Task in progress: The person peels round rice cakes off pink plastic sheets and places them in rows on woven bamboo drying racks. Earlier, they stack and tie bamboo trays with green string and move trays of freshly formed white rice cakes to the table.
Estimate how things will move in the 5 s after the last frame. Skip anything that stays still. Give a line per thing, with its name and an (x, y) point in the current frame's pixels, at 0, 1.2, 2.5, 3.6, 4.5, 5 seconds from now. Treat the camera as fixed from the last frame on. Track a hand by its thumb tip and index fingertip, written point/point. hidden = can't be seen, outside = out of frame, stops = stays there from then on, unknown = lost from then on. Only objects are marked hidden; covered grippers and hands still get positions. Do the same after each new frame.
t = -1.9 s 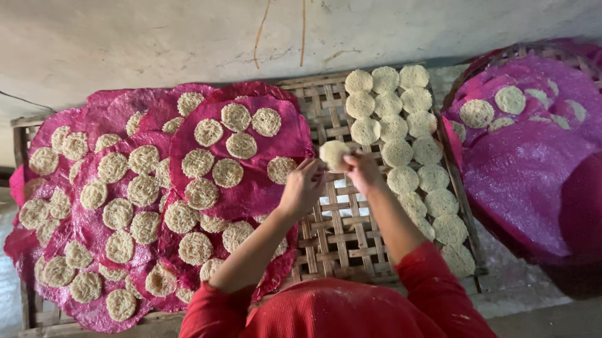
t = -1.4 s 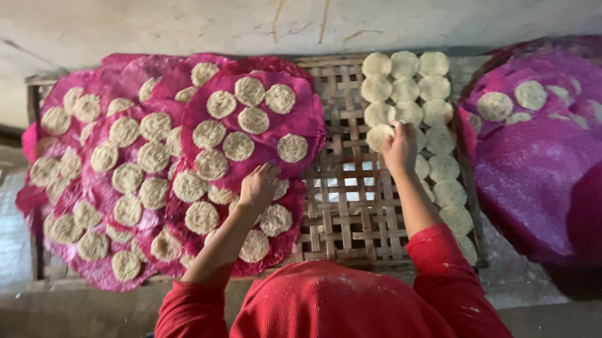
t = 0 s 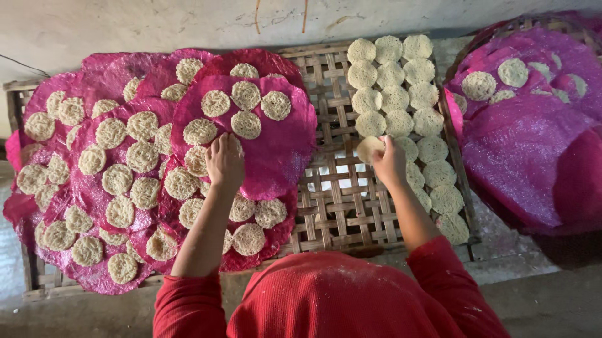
round rice cake: (231, 147) (376, 176) (374, 162) stops
round rice cake: (198, 161) (202, 163) (382, 201) (379, 194) stops
round rice cake: (276, 105) (276, 105) (277, 106) (390, 234) (362, 180) (362, 180)
round rice cake: (245, 124) (245, 124) (245, 124) (244, 131) (341, 92) (333, 56)
left hand: (243, 149)/(228, 128) (193, 155)/(186, 157) (272, 112)/(267, 91) (250, 137)/(235, 112) (275, 134)/(273, 123) (243, 100)/(234, 92)
right hand: (370, 148)/(377, 135) (378, 176)/(381, 163) (385, 202)/(398, 191) (389, 244)/(399, 233) (333, 86)/(336, 77) (335, 48)/(336, 28)

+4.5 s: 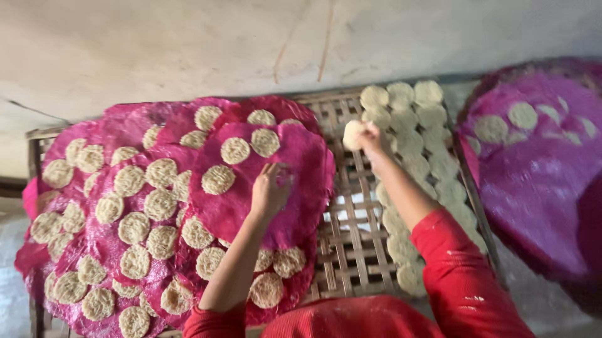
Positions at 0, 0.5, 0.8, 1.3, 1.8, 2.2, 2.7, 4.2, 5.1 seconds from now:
round rice cake: (355, 134) (346, 101) stops
round rice cake: (265, 142) (264, 142) (295, 135) (346, 123) stops
round rice cake: (218, 179) (218, 179) (218, 179) (210, 180) (281, 164) (337, 151) (348, 151) (352, 146) (352, 146)
round rice cake: (235, 150) (235, 150) (235, 150) (235, 150) (235, 150) (235, 150) (234, 171) (355, 171) (357, 171)
pink plastic sheet: (262, 183) (262, 183) (262, 183) (262, 183) (271, 181) (294, 185) (278, 185) (278, 200) (584, 206)
left hand: (292, 178)/(290, 166) (258, 142)/(249, 134) (286, 137)/(276, 129) (238, 157)/(219, 148) (266, 137)/(254, 129) (256, 177)/(246, 158) (222, 182)/(221, 175) (241, 200)/(232, 185) (294, 223)/(290, 207)
right hand: (347, 128)/(349, 120) (348, 94)/(349, 76) (305, 125)/(302, 123) (348, 119)/(342, 105) (294, 140)/(291, 135) (341, 140)/(334, 134) (354, 144)/(352, 133) (348, 171)/(354, 155) outside

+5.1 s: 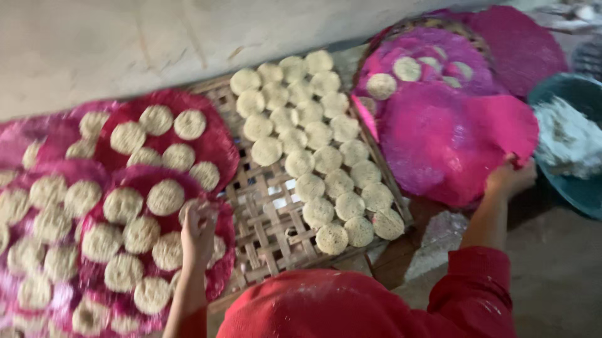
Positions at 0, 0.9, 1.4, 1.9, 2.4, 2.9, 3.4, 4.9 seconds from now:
pink plastic sheet: (470, 141) (414, 150) stops
round rice cake: (193, 213) (183, 183) (275, 172) stops
round rice cake: (214, 249) (214, 249) (200, 210) (219, 208) (289, 192) stops
round rice cake: hidden (212, 247) (212, 247) (212, 247) (225, 239) (248, 244) (296, 218) (301, 219)
round rice cake: (170, 251) (170, 251) (170, 251) (170, 251) (170, 251) (170, 251) (187, 242) (310, 247)
round rice cake: hidden (190, 282) (190, 282) (190, 282) (190, 282) (190, 282) (190, 282) (231, 289)
left hand: (212, 214)/(205, 199) (192, 182)/(185, 183) (206, 205)/(193, 189) (231, 208)/(219, 198) (217, 239)/(214, 225) (248, 248)/(243, 232) (187, 242)/(182, 226) (238, 268)/(234, 256)
right hand: (511, 150)/(525, 150) (228, 202)/(226, 198) (274, 165)/(271, 151) (250, 202)/(247, 201) (294, 191)/(297, 179) (269, 232)/(263, 239) (302, 217)/(304, 202) (260, 255)/(249, 259)

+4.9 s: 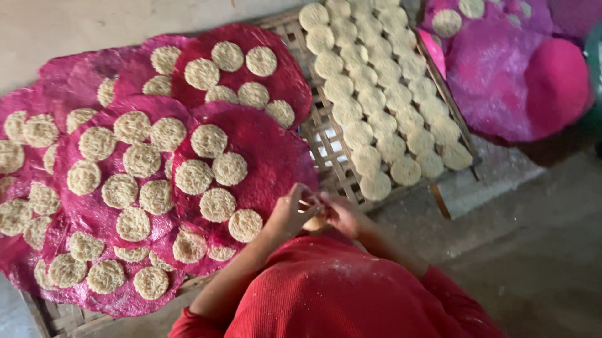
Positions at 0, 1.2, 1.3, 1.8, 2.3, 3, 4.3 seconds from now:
round rice cake: (315, 220) (285, 24) stops
round rice cake: (209, 141) (209, 141) (209, 141) (249, 122) (295, 48) stops
red plastic sheet with rice cakes: (241, 77) (241, 77) (241, 77) (241, 77) (241, 77) (236, 80) (471, 36)
left hand: (313, 204)/(307, 194) (198, 161)/(179, 157) (203, 150)/(182, 149) (262, 129)/(240, 119) (201, 178)/(178, 167) (186, 89)/(166, 75) (295, 84)/(294, 77)
right hand: (326, 195)/(313, 200) (248, 71)/(240, 54) (236, 102)/(229, 95) (250, 114)/(244, 113) (288, 46)/(294, 32) (287, 83)/(292, 75) (517, 119)/(544, 149)

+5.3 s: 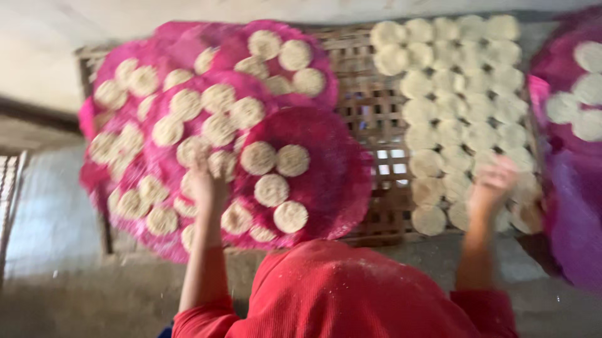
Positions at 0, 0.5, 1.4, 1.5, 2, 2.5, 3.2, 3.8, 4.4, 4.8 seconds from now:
dark red plastic sheet: (303, 174) (303, 174) (297, 135) (290, 133) (284, 136) (284, 136) (284, 136) (290, 127) (290, 129) (282, 135)
round rice cake: (293, 160) (293, 160) (346, 117) (382, 103) (388, 81) stops
round rice cake: (258, 158) (258, 158) (258, 158) (258, 158) (273, 110) (323, 117) (385, 104) (391, 107) stops
round rice cake: (271, 190) (271, 190) (271, 190) (271, 190) (271, 190) (271, 190) (271, 190) (308, 161) (342, 135) (392, 132)
left hand: (222, 165)/(207, 146) (251, 162)/(242, 154) (238, 120)/(239, 116) (226, 111)/(222, 105) (265, 106)/(257, 98) (312, 125)/(301, 116) (235, 143)/(226, 139) (263, 133)/(260, 120) (244, 143)/(239, 133) (237, 162)/(237, 160)
right hand: (492, 172)/(499, 167) (362, 141)/(367, 138) (365, 107)/(360, 110) (389, 90)/(386, 94) (392, 75)/(400, 56) (326, 109)/(321, 107) (377, 111)/(392, 87) (275, 134)/(278, 127) (351, 132)/(349, 126) (395, 129)/(403, 118)

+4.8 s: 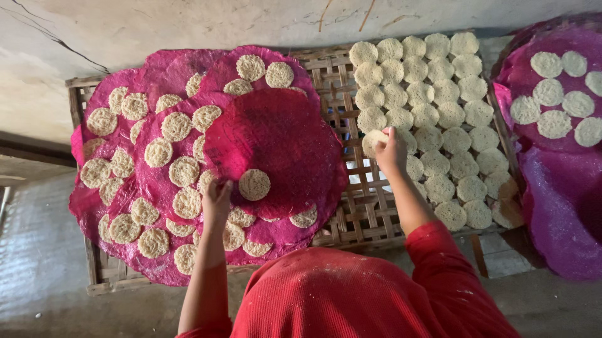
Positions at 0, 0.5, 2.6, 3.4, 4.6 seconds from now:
dark red plastic sheet: (271, 153) (279, 129) hidden hidden hidden
round rice cake: (254, 184) (297, 165) (379, 171) (379, 171) hidden
round rice cake: hidden hidden (300, 152) (350, 183) (386, 198)
round rice cake: hidden hidden (309, 181) (309, 181) (381, 227)
left hand: (228, 182)/(228, 180) (281, 180)/(286, 177) (275, 162)/(273, 141) (348, 188)/(342, 175) (301, 217)/(300, 200)
right hand: (378, 141)/(384, 130) (306, 177)/(303, 173) (569, 223)/(599, 228) (356, 176)/(348, 174) (388, 229)/(388, 214)

